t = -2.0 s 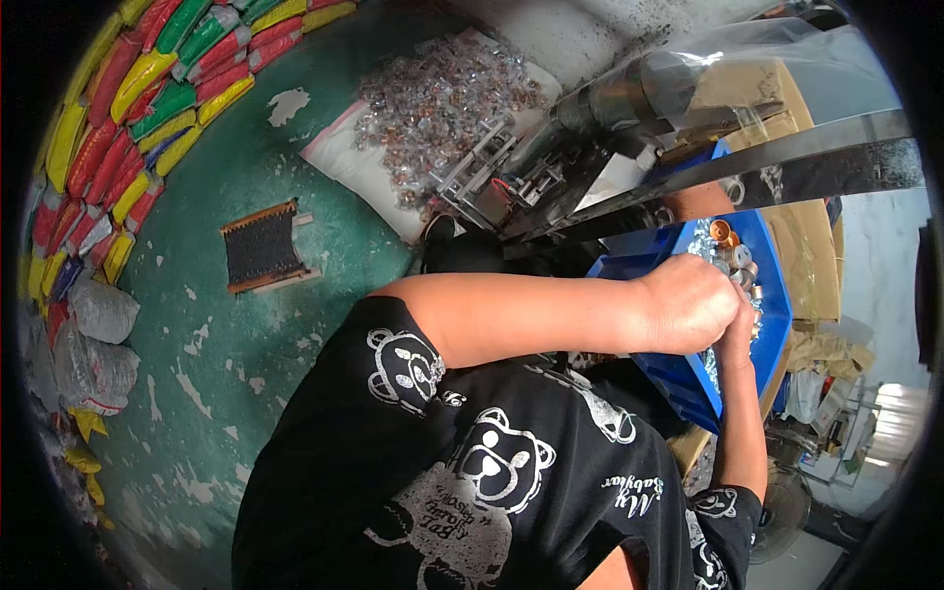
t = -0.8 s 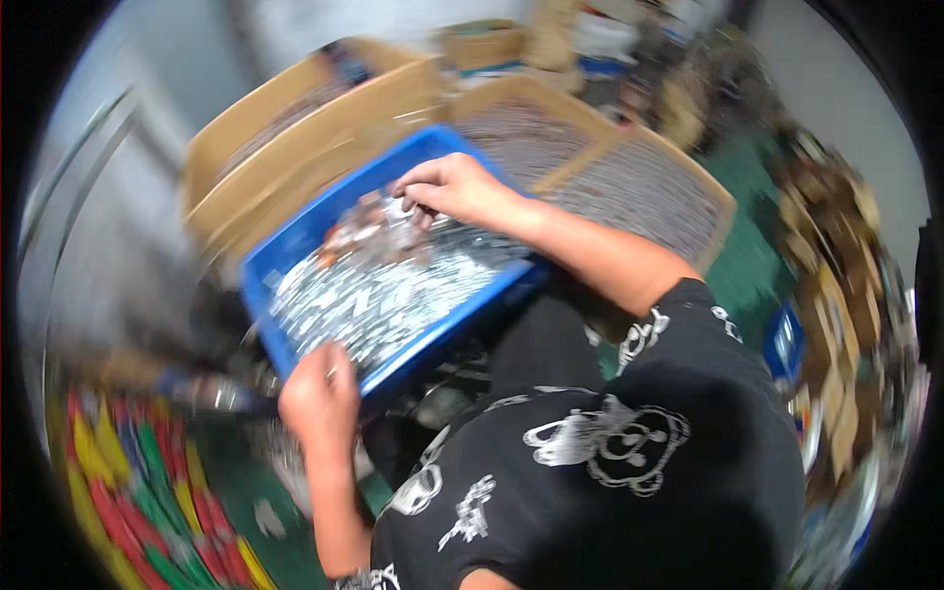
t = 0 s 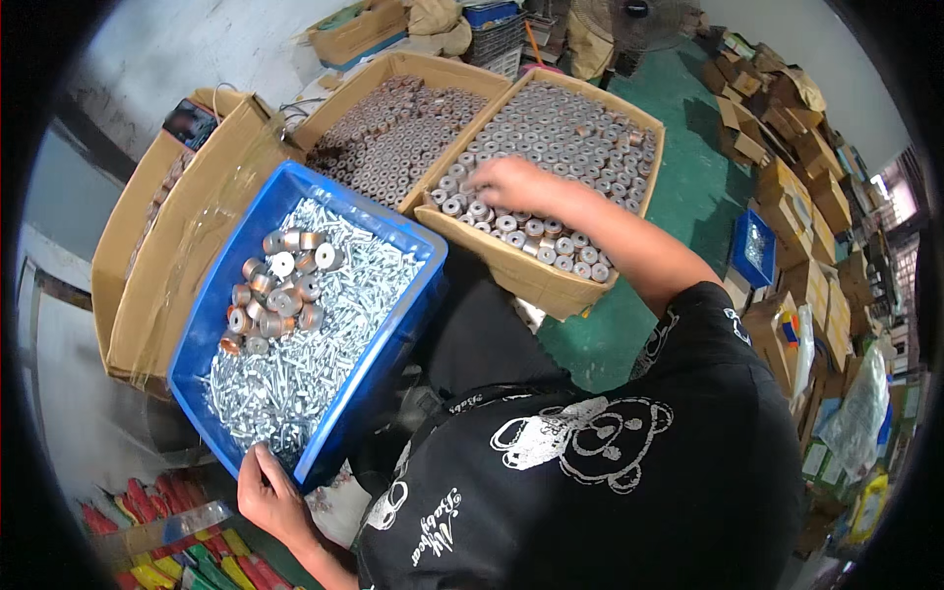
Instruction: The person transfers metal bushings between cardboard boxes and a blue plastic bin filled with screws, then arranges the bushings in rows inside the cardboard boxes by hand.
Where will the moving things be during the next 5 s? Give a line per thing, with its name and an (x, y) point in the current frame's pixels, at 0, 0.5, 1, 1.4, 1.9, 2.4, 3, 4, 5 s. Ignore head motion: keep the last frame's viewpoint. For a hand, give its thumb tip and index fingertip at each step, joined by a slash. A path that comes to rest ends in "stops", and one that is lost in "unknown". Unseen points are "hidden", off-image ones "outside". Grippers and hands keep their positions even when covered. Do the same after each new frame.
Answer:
small metal bushing: hidden (485, 138) (460, 121) (447, 113) hidden hidden hidden hidden hidden
left hand: (258, 449)/(257, 449) (263, 449)/(262, 451) (265, 449)/(266, 453) (267, 444)/(269, 448) (268, 439)/(275, 450) (272, 434)/(280, 447) (273, 429)/(281, 437) (267, 434)/(274, 448) (276, 432)/(282, 444)
right hand: (495, 192)/(483, 179) (456, 125)/(442, 131) (451, 115)/(453, 116) (441, 113)/(441, 113) (305, 288)/(309, 270) (245, 303)/(243, 276) (222, 342)/(221, 330) (360, 315)/(351, 312) (270, 339)/(273, 315)

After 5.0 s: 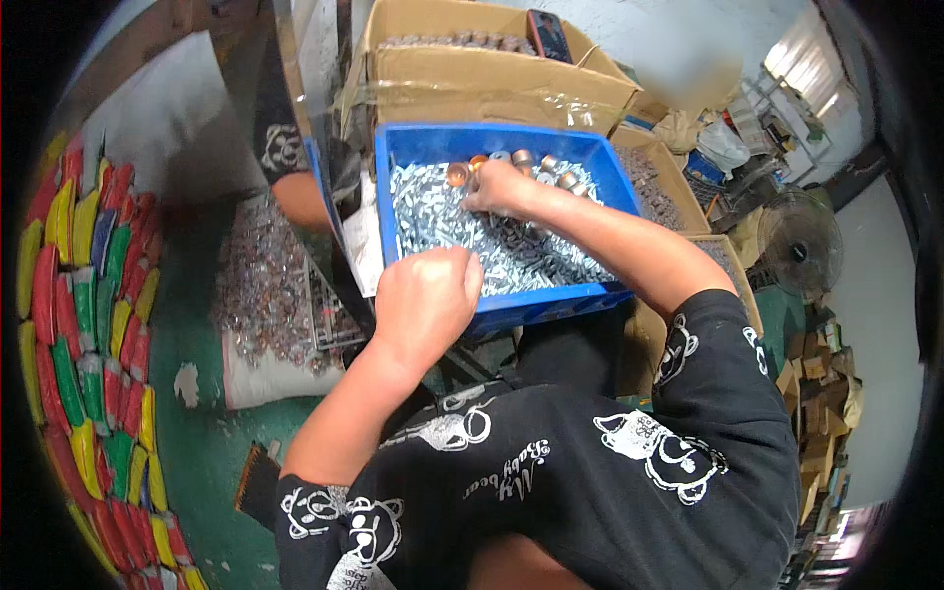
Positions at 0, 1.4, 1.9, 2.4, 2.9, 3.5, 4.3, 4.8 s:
metal bushing: hidden hidden (685, 243) (573, 192) (513, 36) hidden hidden hidden
left hand: (475, 261)/(456, 274) (441, 254)/(421, 270) (448, 260)/(432, 270) (462, 258)/(446, 270) (466, 268)/(450, 287) (472, 263)/(454, 279) (442, 269)/(427, 287) (436, 275)/(425, 291)
right hand: (466, 208)/(479, 197) (689, 265)/(689, 258) (680, 243)/(680, 236) (568, 220)/(582, 217) (506, 40)/(505, 37) (514, 155)/(514, 144) (615, 175)/(613, 175) (614, 184)/(616, 174)

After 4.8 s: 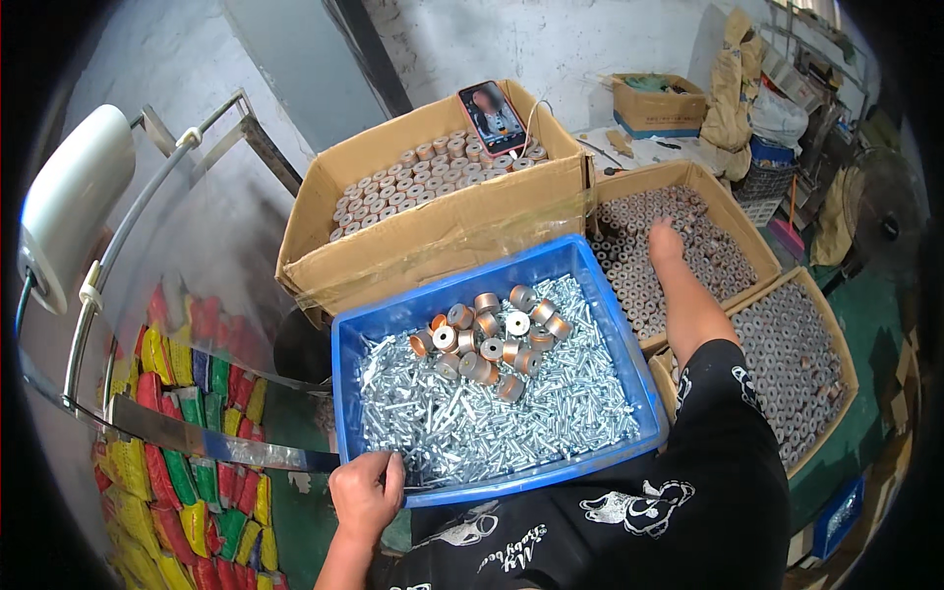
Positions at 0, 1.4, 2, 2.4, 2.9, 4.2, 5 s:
large metal bushing: hidden (470, 353) (730, 357) hidden hidden hidden hidden
left hand: (395, 460)/(388, 472) (394, 447)/(388, 455) (388, 441)/(377, 453) (434, 432)/(418, 444) (692, 225)/(675, 222) (605, 207)/(583, 203) (623, 212)/(605, 202)
right hand: (661, 240)/(661, 226) (477, 363)/(466, 342) (736, 363)/(736, 349) (786, 334)/(796, 318) (785, 347)/(793, 327) (791, 363)/(792, 347) (781, 369)/(780, 353)

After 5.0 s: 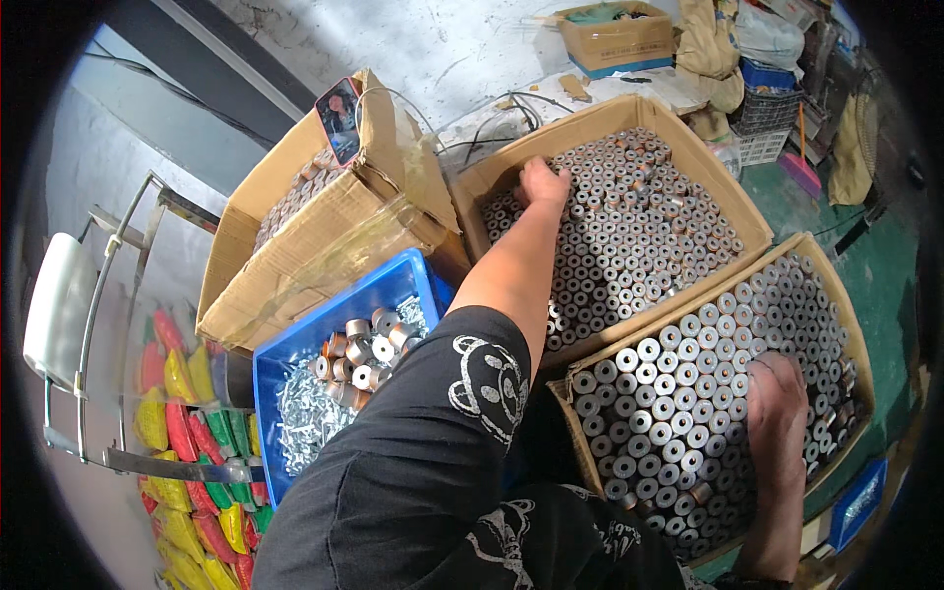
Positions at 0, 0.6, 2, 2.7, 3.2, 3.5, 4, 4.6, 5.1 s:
left hand: (563, 172)/(542, 163) (574, 185)/(567, 180) (572, 154)/(552, 148) (602, 179)/(598, 169) (608, 187)/(604, 178) (584, 229)/(576, 223) (554, 237)/(553, 230) (552, 239)/(556, 240) (557, 246)/(563, 235)
right hand: (760, 389)/(758, 369) (756, 389)/(755, 368) (748, 399)/(746, 376) (743, 405)/(742, 382) (742, 407)/(744, 382) (740, 403)/(740, 381) (745, 399)/(746, 380) (743, 405)/(744, 381) (750, 377)/(749, 365)

